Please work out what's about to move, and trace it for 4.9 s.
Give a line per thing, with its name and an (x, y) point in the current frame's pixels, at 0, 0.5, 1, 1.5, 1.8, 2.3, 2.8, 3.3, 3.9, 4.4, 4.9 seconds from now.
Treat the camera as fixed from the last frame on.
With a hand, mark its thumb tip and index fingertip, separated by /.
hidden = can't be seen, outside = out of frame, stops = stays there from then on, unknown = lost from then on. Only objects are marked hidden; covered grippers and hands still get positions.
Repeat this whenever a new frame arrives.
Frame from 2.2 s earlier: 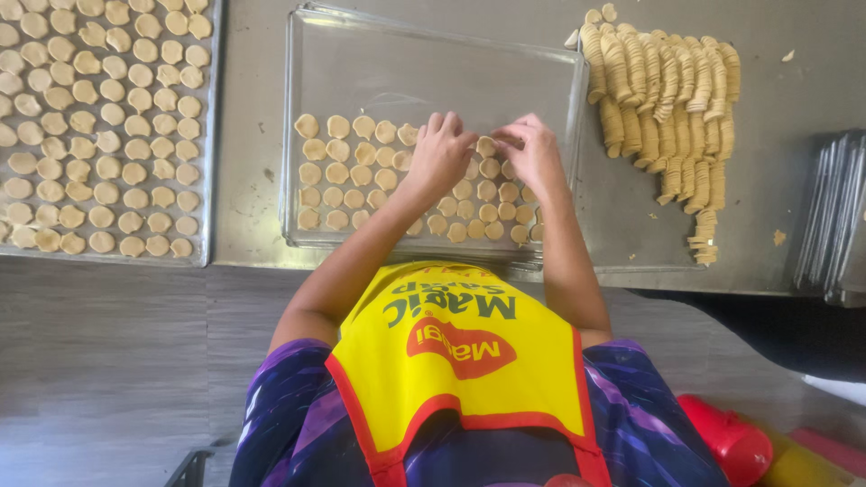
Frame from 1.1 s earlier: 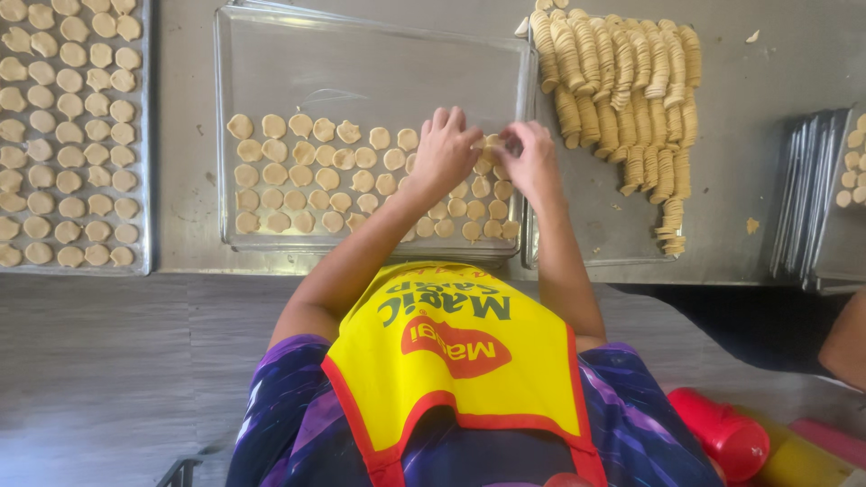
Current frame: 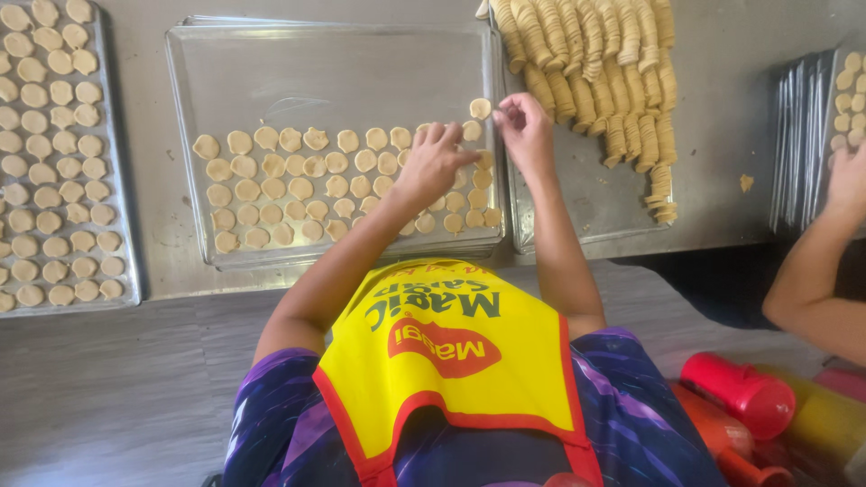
stack of dough discs: (660, 196) (660, 196) (708, 175) (728, 159) (626, 132) (378, 118) (402, 96) (436, 88) (443, 83) (447, 91) (460, 86)
left hand: (452, 160)/(482, 155) (478, 177)/(483, 159) (489, 171)/(498, 158) (486, 176)/(493, 164) (476, 155)/(477, 135) (367, 100)/(370, 87) (368, 114)/(377, 105) (398, 118)/(390, 110) (392, 119)/(397, 108) (406, 107)/(431, 91) (414, 110)/(436, 104)
right hand: (493, 113)/(499, 109) (612, 176)/(629, 168) (663, 186)/(699, 170) (694, 159)/(712, 156) (617, 117)/(625, 105) (380, 110)/(371, 95) (420, 113)/(415, 95) (451, 112)/(450, 92) (448, 103)/(448, 85) (457, 113)/(458, 85) (463, 95)/(462, 86)

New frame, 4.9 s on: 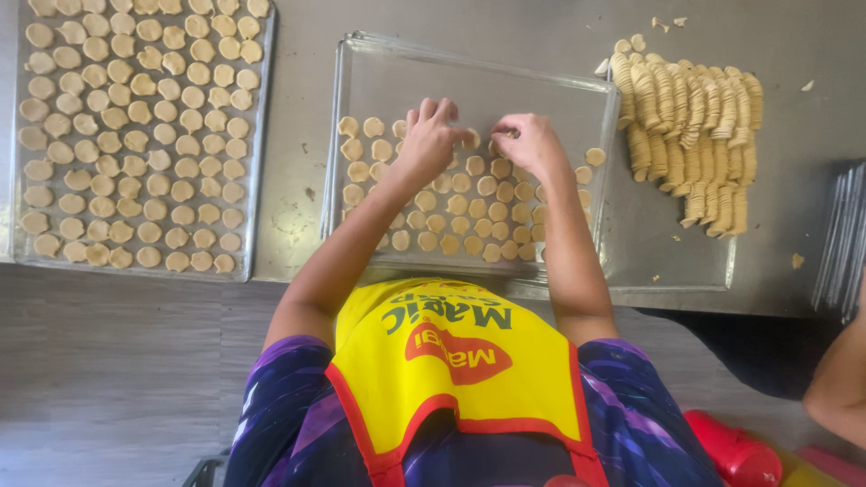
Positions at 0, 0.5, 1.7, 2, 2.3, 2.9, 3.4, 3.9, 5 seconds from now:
stack of dough discs: (503, 138) (519, 134) (511, 133) (515, 130) (517, 131) (525, 136) (542, 114) (512, 111) (393, 128)
left hand: (447, 142)/(469, 140) (460, 139)/(481, 134) (482, 121)/(476, 114) (470, 131)/(478, 104) (469, 140)/(483, 112) (469, 136)/(462, 140) (492, 137)/(489, 130) (478, 126)/(476, 104) (349, 135)/(353, 126)
right hand: (497, 137)/(496, 127) (511, 117)/(504, 119) (489, 133)/(486, 116) (494, 129)/(492, 123) (497, 132)/(498, 128) (501, 142)/(506, 134) (531, 112)/(536, 101) (497, 124)/(510, 94) (390, 133)/(382, 116)

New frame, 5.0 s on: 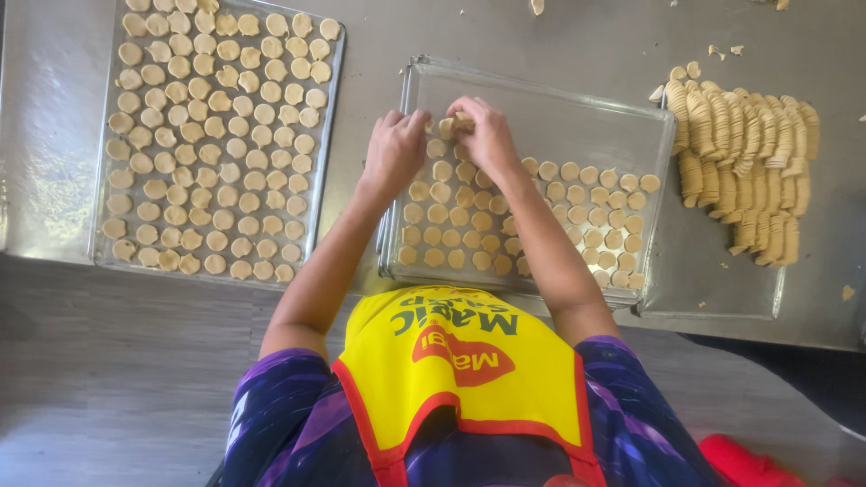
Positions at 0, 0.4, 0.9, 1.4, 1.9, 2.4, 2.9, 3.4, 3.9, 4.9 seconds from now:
stack of dough discs: (460, 124) (498, 127) (518, 134) (526, 133) (484, 135) (496, 131) (466, 124) (521, 125) (527, 121) (535, 123)
left hand: (420, 129)/(426, 121) (461, 137)/(463, 129) (483, 152)/(481, 137) (457, 116)/(458, 116) (449, 131)/(451, 117) (432, 117)/(437, 111) (440, 131)/(453, 116) (445, 128)/(453, 115) (463, 132)/(466, 120) (495, 132)/(498, 130)
right hand: (456, 129)/(452, 112) (490, 134)/(490, 121) (509, 144)/(506, 127) (509, 140)/(511, 133) (476, 137)/(481, 125) (486, 127)/(490, 122) (462, 129)/(463, 120) (506, 131)/(512, 125) (511, 127)/(514, 115) (526, 128)/(529, 114)

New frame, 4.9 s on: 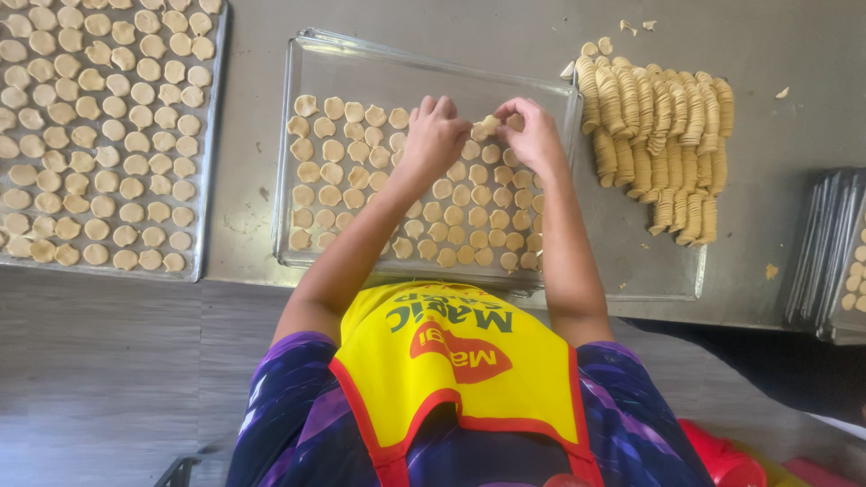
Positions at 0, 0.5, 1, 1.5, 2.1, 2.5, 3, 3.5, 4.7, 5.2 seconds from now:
stack of dough discs: (663, 211) (663, 211) (663, 211) (663, 211) (674, 210) (690, 212) (595, 199) (549, 142) (456, 134) (438, 99)
left hand: (466, 132)/(469, 130) (483, 139)/(490, 134) (483, 139)/(488, 124) (479, 164)/(485, 142) (496, 191)/(505, 175) (496, 190)/(506, 176) (558, 173)/(563, 157) (481, 135)/(478, 128) (418, 120)/(417, 115) (388, 101)/(388, 83)
right hand: (497, 129)/(499, 114) (517, 133)/(518, 121) (543, 146)/(545, 133) (645, 219)/(676, 215) (647, 211)/(662, 192) (676, 204)/(694, 195) (598, 176)/(564, 171) (526, 137)/(530, 136) (454, 117)/(450, 113) (427, 100)/(430, 88)

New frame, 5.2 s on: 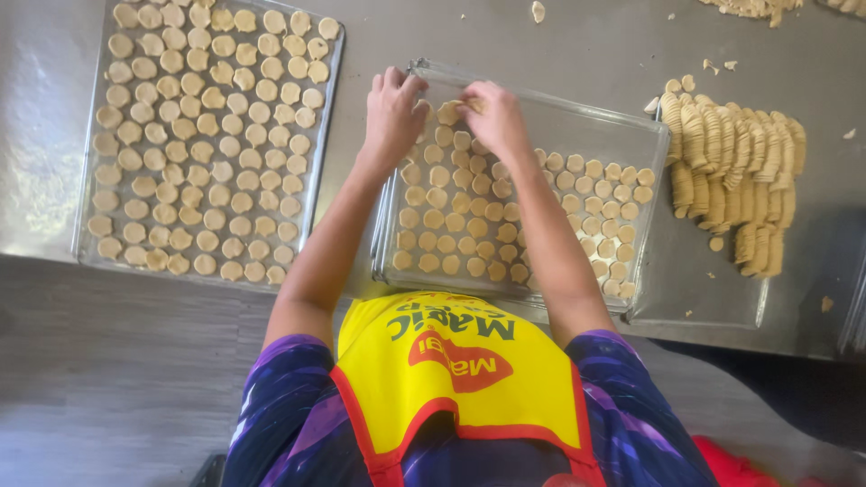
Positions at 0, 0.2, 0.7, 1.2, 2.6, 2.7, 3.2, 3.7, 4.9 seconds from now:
stack of dough discs: (475, 104) (495, 118) (546, 125) (550, 136) (533, 142) (529, 144) (530, 123) (555, 135) (570, 129)
left hand: (421, 106)/(422, 88) (454, 115)/(458, 105) (500, 133)/(505, 125) (493, 138)/(494, 131) (497, 137)/(508, 123) (489, 138)/(503, 118) (452, 126)/(458, 92) (485, 143)/(505, 141) (508, 152)/(509, 145)
right hand: (459, 105)/(463, 93) (480, 122)/(486, 112) (523, 125)/(533, 123) (535, 128)/(537, 121) (516, 147)/(527, 136) (512, 148)/(524, 138) (512, 126)/(521, 118) (539, 139)/(544, 134) (552, 134)/(556, 124)

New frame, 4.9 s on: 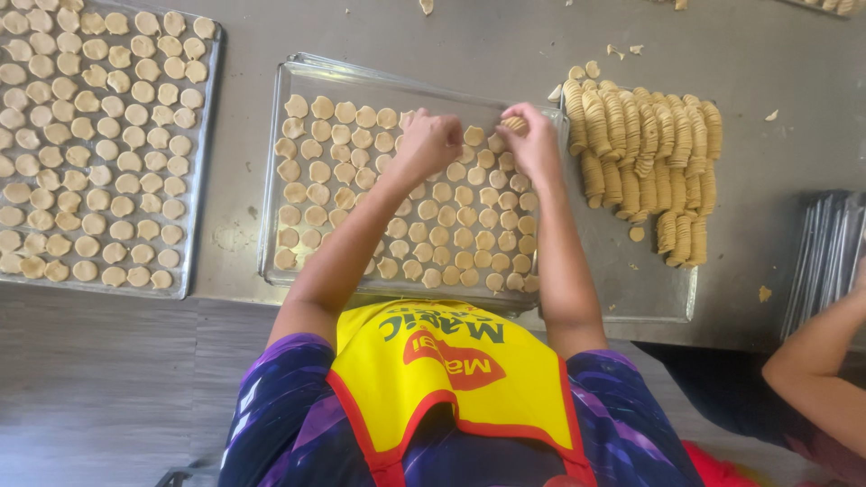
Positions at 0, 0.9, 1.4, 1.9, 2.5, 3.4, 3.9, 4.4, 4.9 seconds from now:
stack of dough discs: (513, 124) (526, 134) (519, 129) (533, 131) (473, 129) (419, 111) (457, 124) hidden hidden
left hand: (455, 148)/(456, 141) (489, 142)/(505, 133) (497, 137)/(500, 119) (476, 129)/(486, 115) (414, 138)/(442, 130) (374, 126)/(390, 109) (407, 136)/(434, 120) (401, 145)/(437, 124) (484, 228)/(516, 219)
right hand: (496, 129)/(500, 120) (528, 137)/(527, 123) (525, 130)/(525, 121) (539, 131)/(535, 117) (474, 132)/(464, 123) (423, 107)/(412, 99) (455, 128)/(453, 87) (482, 133)/(480, 110) (626, 245)/(637, 235)

